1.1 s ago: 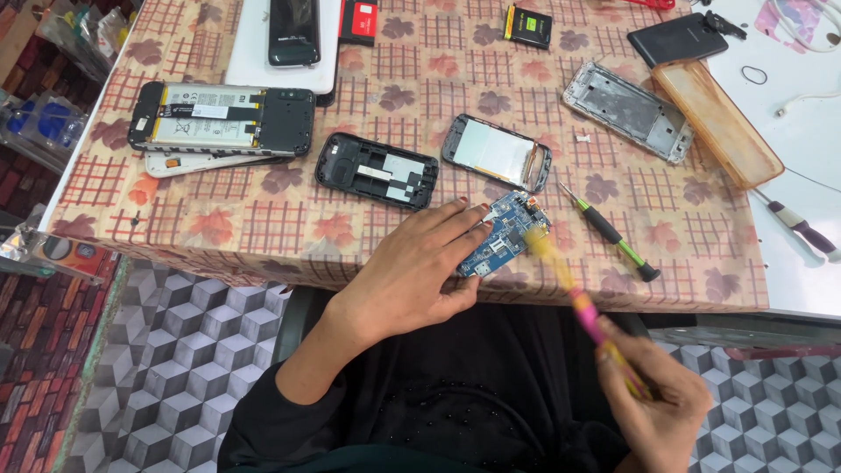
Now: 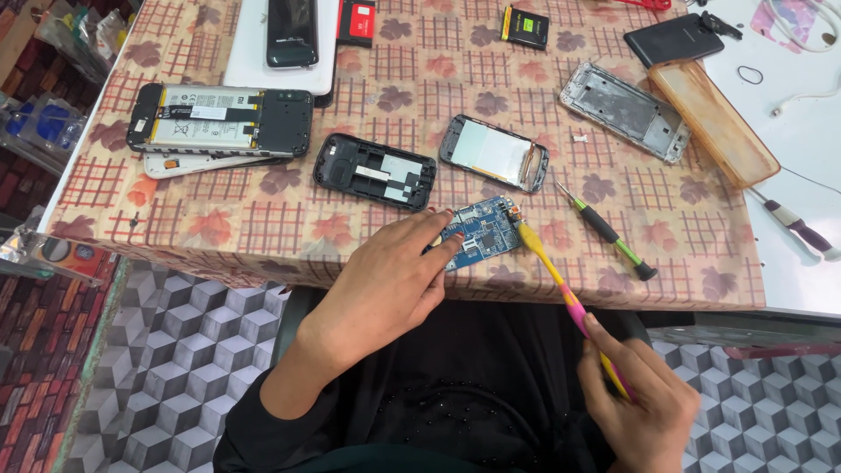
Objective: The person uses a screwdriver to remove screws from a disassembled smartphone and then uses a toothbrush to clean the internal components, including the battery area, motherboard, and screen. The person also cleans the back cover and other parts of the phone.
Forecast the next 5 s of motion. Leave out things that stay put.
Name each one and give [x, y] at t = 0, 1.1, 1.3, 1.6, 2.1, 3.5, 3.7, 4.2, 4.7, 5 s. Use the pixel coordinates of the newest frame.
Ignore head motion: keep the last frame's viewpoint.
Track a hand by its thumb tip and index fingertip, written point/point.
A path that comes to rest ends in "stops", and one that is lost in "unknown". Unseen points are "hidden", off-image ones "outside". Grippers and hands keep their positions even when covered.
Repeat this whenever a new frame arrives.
yellow and pink toothbrush: [574, 307] [567, 303] [573, 305] [568, 306] [557, 306] [570, 309] [571, 300] [575, 309] stops

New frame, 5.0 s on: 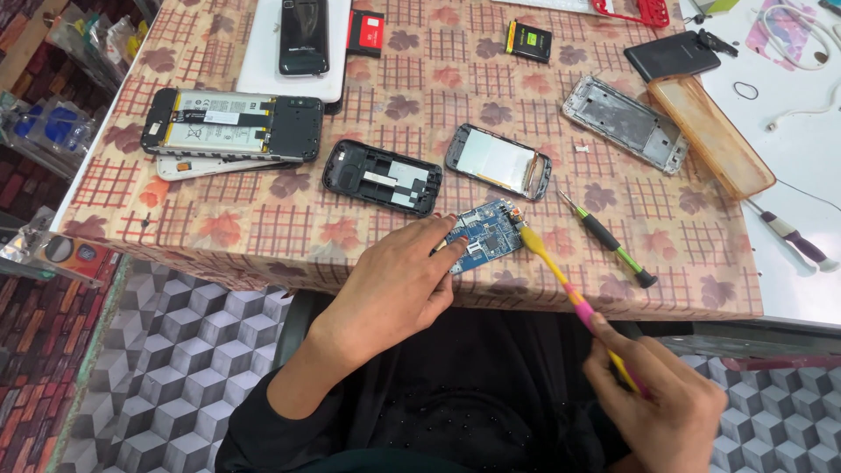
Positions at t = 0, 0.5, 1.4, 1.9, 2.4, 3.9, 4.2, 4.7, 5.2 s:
yellow and pink toothbrush: [581, 307] [568, 318] [558, 309] [556, 308] [563, 310] [552, 301] [549, 300] [616, 294] [585, 293]
right hand: [599, 345]/[603, 325] [585, 346]/[589, 329] [579, 343]/[580, 325] [577, 341]/[579, 320] [579, 337]/[580, 321] [565, 328]/[565, 312] [565, 325]/[564, 309] [633, 337]/[641, 304] [605, 324]/[611, 298]

